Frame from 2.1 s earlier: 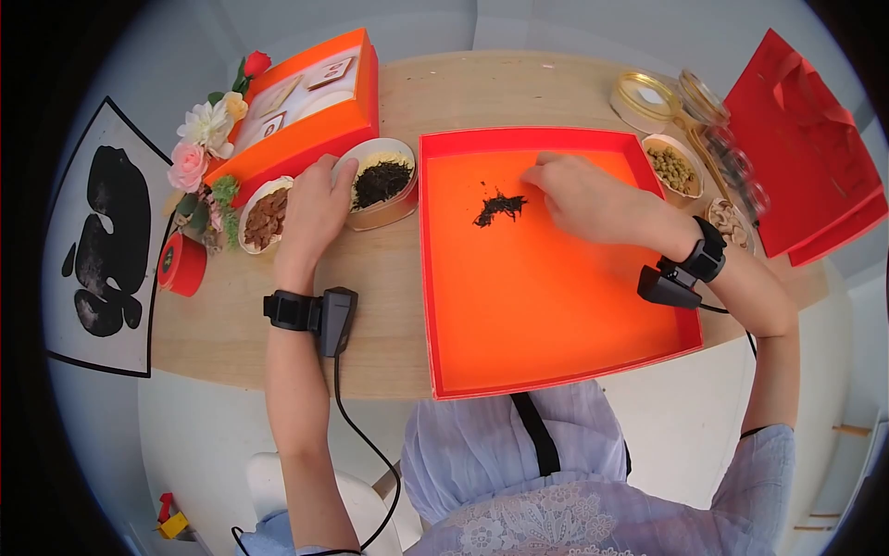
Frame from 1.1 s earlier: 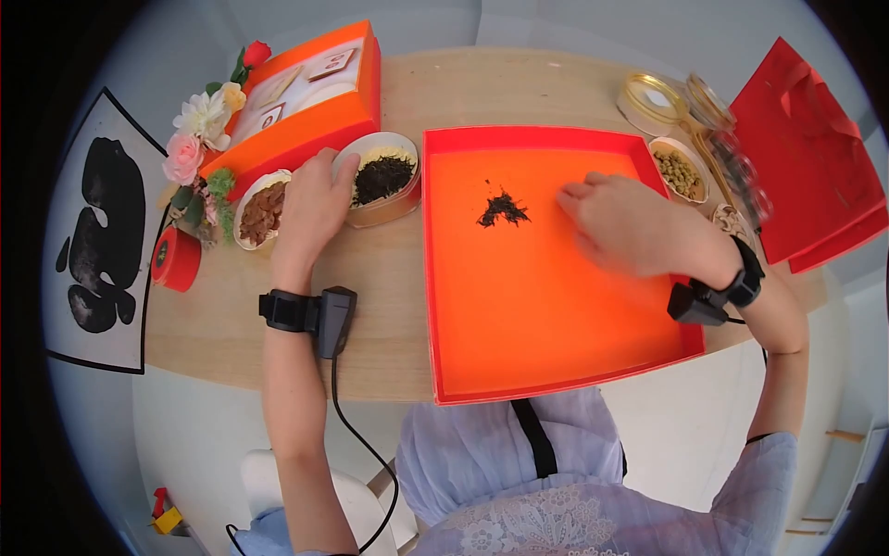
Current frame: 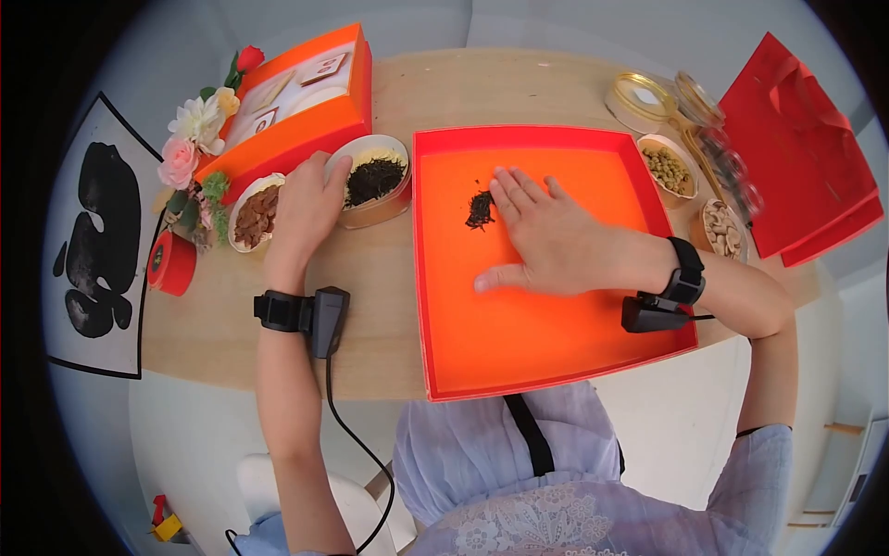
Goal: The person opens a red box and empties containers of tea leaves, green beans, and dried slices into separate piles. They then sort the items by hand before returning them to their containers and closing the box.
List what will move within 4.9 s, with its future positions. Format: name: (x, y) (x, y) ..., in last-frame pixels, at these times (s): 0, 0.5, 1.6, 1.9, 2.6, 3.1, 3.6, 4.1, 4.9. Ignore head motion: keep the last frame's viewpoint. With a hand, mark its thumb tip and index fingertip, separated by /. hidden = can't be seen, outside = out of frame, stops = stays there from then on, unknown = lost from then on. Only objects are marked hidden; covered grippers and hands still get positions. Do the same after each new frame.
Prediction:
right hand: (481, 284)/(505, 176) (486, 258)/(491, 167) (489, 269)/(464, 189) (497, 315)/(451, 229) (495, 276)/(455, 202) (504, 280)/(454, 217) (501, 217)/(472, 175) (483, 199)/(476, 196) (374, 158)/(369, 159)

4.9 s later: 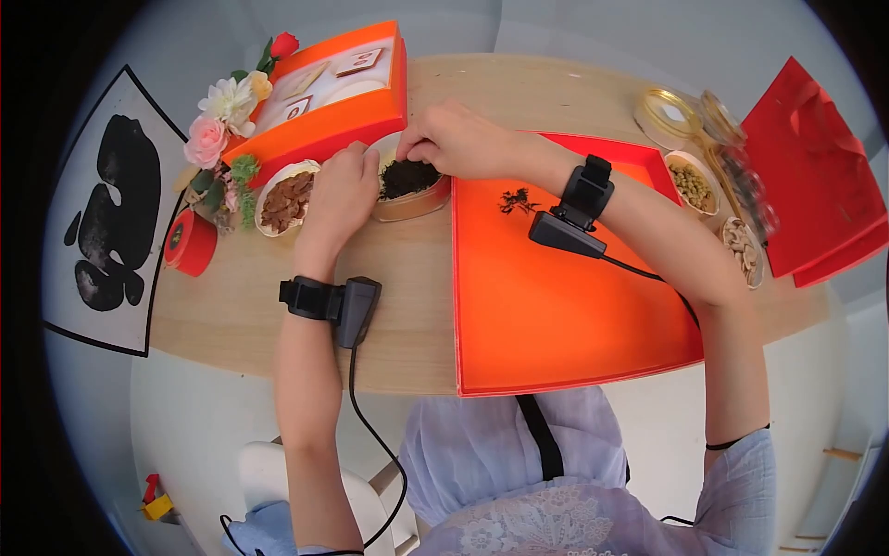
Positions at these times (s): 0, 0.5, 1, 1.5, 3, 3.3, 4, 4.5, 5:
pile of dark tea leaves: (518, 202) (518, 202) (521, 212) hidden (536, 215) (536, 215) (526, 212) (523, 210) (512, 217)
right hand: (414, 153)/(408, 154) (462, 150)/(447, 154) (554, 215)/(513, 200) (535, 225)/(495, 216) (590, 202)/(566, 190) (573, 224)/(588, 243) (547, 238)/(561, 259) (530, 225)/(542, 185) (518, 229)/(513, 219)

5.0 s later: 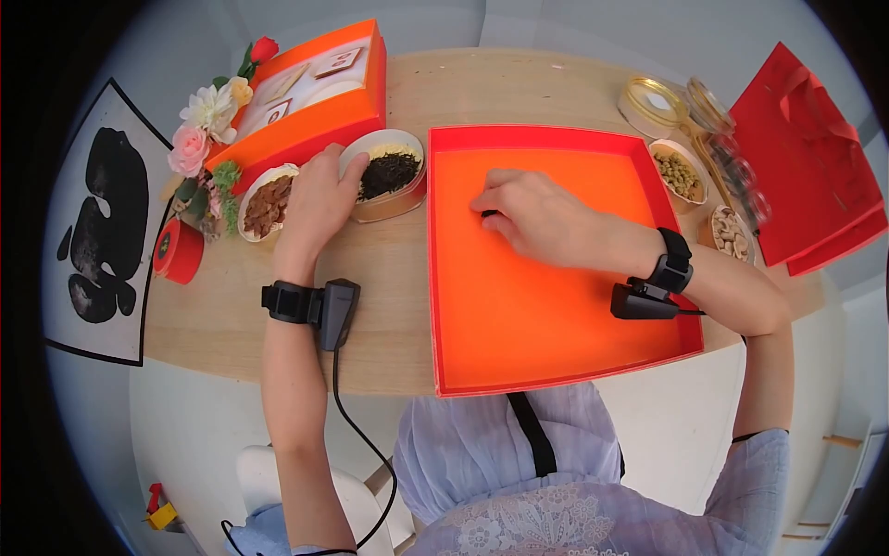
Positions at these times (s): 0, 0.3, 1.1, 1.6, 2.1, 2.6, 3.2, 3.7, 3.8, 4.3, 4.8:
right hand: (496, 224)/(491, 214) (494, 211)/(486, 206) (396, 148)/(393, 148) (538, 188)/(496, 173) (549, 198)/(519, 171) (566, 225)/(529, 183) (503, 228)/(507, 164) (489, 208)/(461, 190) (482, 205)/(448, 194) (513, 207)/(486, 200) (542, 204)/(506, 190)

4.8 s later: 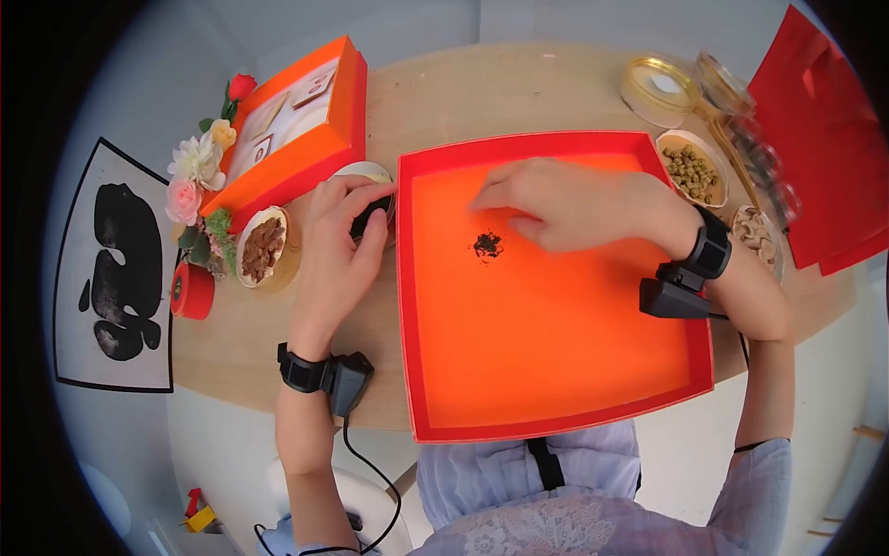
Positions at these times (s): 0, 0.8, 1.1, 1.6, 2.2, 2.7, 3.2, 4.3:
left hand: (375, 219)/(391, 187) (492, 272)/(524, 235) (482, 275)/(499, 230) (496, 315)/(502, 225) (515, 352)/(526, 237) (515, 345)/(513, 238) (501, 346)/(454, 229) (473, 248)/(458, 175)
right hand: (526, 228)/(486, 216) (571, 190)/(572, 194) (564, 171)/(561, 182) stops

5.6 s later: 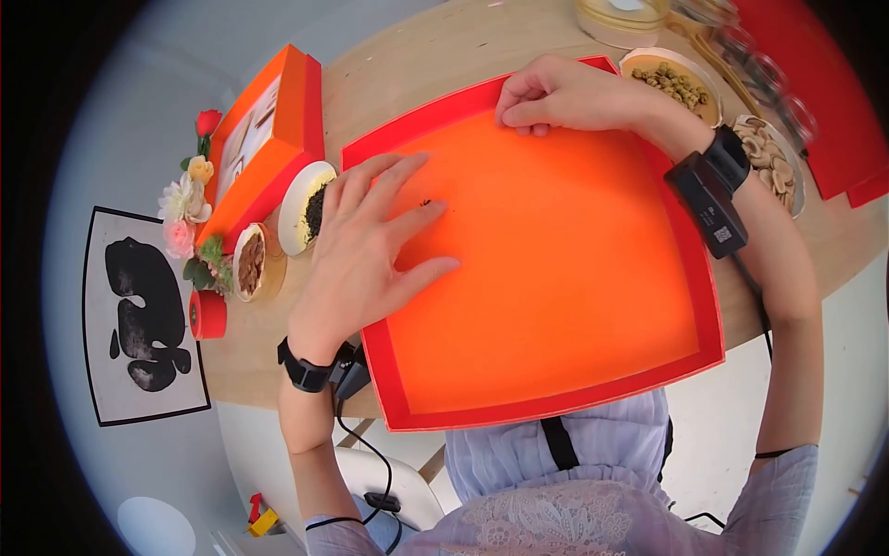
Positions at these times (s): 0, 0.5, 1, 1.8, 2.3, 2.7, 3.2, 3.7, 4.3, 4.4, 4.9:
left hand: (435, 264)/(444, 199) (441, 266)/(443, 187) (428, 257)/(440, 196) (415, 223)/(427, 204) (416, 220)/(423, 208) (314, 192)/(318, 178) (293, 205)/(300, 195) (392, 269)/(369, 199) (462, 316)/(406, 209) (457, 312)/(396, 207) (451, 293)/(394, 190)

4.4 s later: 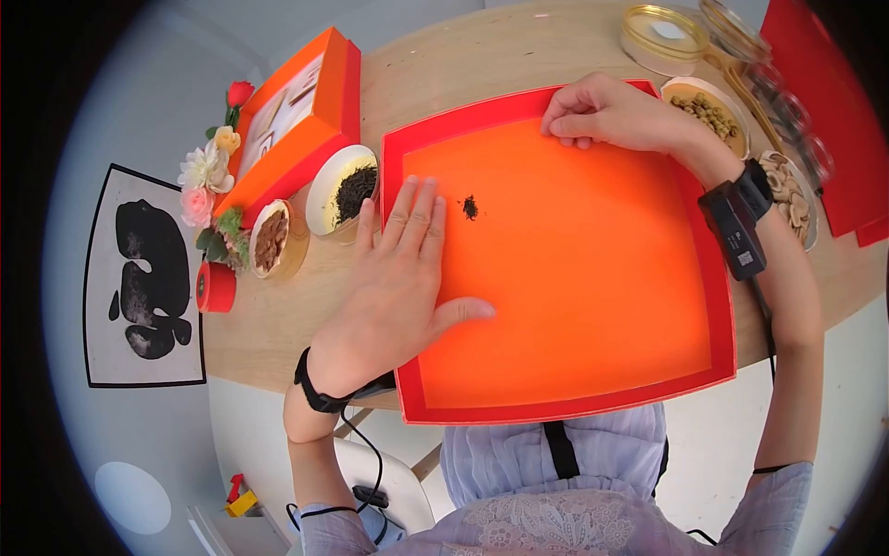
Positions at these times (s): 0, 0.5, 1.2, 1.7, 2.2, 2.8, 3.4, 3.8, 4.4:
left hand: (488, 309)/(439, 199) (483, 290)/(438, 183) (486, 281)/(453, 171) (488, 292)/(491, 192) (484, 280)/(473, 178) (496, 312)/(462, 197) (485, 283)/(458, 191) (312, 138)/(367, 151) (370, 168)/(366, 148)

